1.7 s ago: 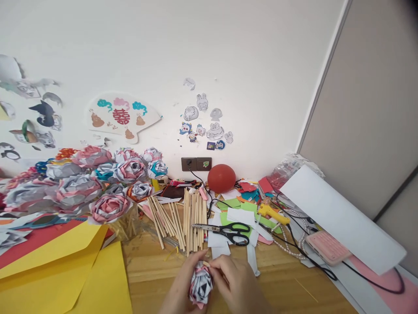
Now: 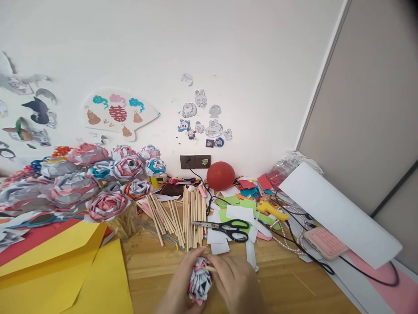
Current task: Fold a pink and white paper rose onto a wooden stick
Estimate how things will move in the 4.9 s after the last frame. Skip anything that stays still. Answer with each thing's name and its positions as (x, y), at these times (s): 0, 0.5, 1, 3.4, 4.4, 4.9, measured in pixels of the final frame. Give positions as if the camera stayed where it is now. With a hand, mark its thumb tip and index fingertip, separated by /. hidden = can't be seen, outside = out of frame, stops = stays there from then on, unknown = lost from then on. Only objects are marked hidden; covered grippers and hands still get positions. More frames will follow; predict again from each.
pink and white paper rose: (200, 279) (198, 276) (196, 269) (201, 278) (199, 279) (198, 280)
wooden stick: (211, 269) (215, 262) (218, 270) (215, 256) (210, 258) (209, 264)
left hand: (200, 286)/(202, 252) (200, 282)/(199, 248) (204, 277)/(195, 250) (209, 284)/(210, 261) unknown
right hand: (214, 266)/(208, 258) (221, 263)/(210, 259) (216, 268)/(209, 272) (209, 269)/(208, 247) (210, 273)/(202, 248) (213, 275)/(200, 254)

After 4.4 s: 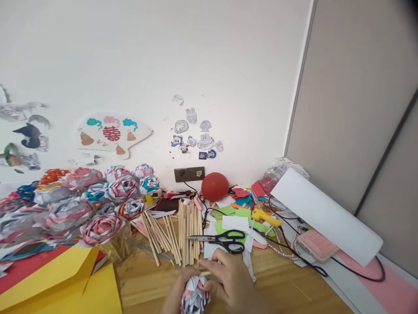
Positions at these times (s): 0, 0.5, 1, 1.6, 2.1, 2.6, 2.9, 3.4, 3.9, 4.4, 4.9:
wooden stick: (206, 273) (204, 279) (205, 278) (205, 277) (214, 294) (214, 285) (213, 288) (207, 277) hidden hidden hidden
right hand: (206, 288)/(198, 263) (208, 289)/(196, 270) (209, 283)/(209, 286) (211, 284)/(209, 284) (211, 285)/(209, 286) (211, 280)/(208, 284) (210, 285)/(207, 284) (211, 280)/(210, 281) (211, 283)/(204, 279) (210, 282)/(206, 285) (210, 279)/(207, 282)

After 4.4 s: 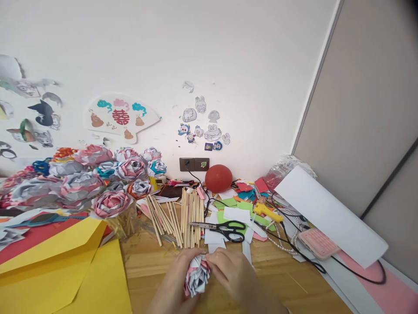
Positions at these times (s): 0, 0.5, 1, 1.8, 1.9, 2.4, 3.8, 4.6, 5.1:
wooden stick: hidden hidden (210, 255) (211, 248) (212, 254) (211, 263) hidden (215, 256) (211, 258)
left hand: (195, 283)/(203, 256) (198, 284)/(207, 264) (194, 286)/(202, 257) (194, 287)/(203, 250) (195, 291)/(205, 251) (198, 288)/(208, 256) stops
right hand: (211, 263)/(206, 266) (211, 261)/(207, 264) (214, 256)/(207, 256) (214, 253)/(212, 254) (212, 259)/(209, 260) (209, 264)/(206, 266) (210, 263)/(207, 269) (207, 262)/(208, 262) (208, 259)/(208, 265)

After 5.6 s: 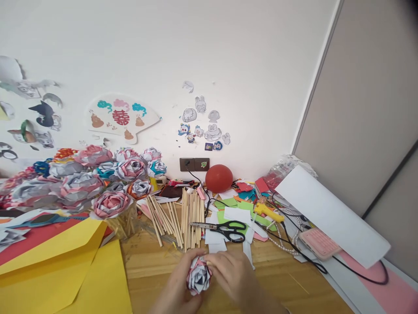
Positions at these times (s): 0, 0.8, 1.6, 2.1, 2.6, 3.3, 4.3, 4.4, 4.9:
wooden stick: (209, 257) (207, 255) (209, 257) hidden hidden hidden (206, 256) (214, 248) (218, 243)
left hand: (196, 289)/(204, 256) (194, 282)/(205, 248) (192, 291)/(206, 248) (191, 294)/(204, 250) (192, 296)/(205, 250) (191, 295)/(205, 251) (195, 290)/(204, 248) (196, 288)/(205, 247) (202, 278)/(205, 255)
right hand: (212, 263)/(204, 259) (213, 257)/(203, 253) (213, 260)/(207, 257) (210, 265)/(203, 264) (212, 263)/(206, 266) (211, 262)/(206, 263) (213, 257)/(207, 255) (215, 254)/(208, 250) (219, 242)/(215, 246)

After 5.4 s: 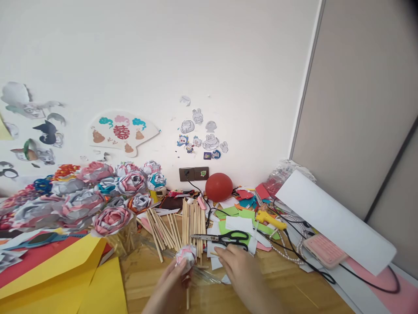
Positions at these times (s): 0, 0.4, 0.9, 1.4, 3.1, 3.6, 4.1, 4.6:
pink and white paper rose: (185, 258) (185, 256) (181, 250) (178, 249) (186, 253) (188, 258) stops
black-handled scissors: (224, 239) (224, 239) (224, 239) (222, 239) (218, 245) stops
yellow hot glue gun: (270, 220) (270, 220) (270, 220) (270, 220) hidden (237, 262) (238, 274) (236, 275)
left hand: (184, 257)/(189, 257) (180, 253)/(188, 252) (184, 256)/(179, 237) (177, 256)/(177, 239) (178, 253)/(188, 246) (178, 262)/(190, 251) (179, 269)/(190, 248) (181, 275)/(189, 245)
right hand: (223, 256)/(215, 252) (216, 267)/(201, 256) (238, 259)/(222, 249) (232, 257)/(220, 252) unknown

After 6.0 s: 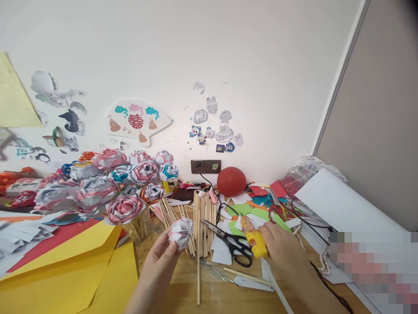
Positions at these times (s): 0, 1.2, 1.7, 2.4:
wooden stick: (199, 266) (205, 219) (212, 241) (221, 249)
yellow hot glue gun: (255, 239) (264, 233) stops
left hand: (175, 238)/(178, 224) (167, 234)/(173, 221) (171, 238)/(176, 222) (183, 245)/(185, 225)
right hand: (263, 242)/(261, 240) (240, 244)/(228, 232) (258, 256)/(243, 244) (266, 257)/(248, 252)

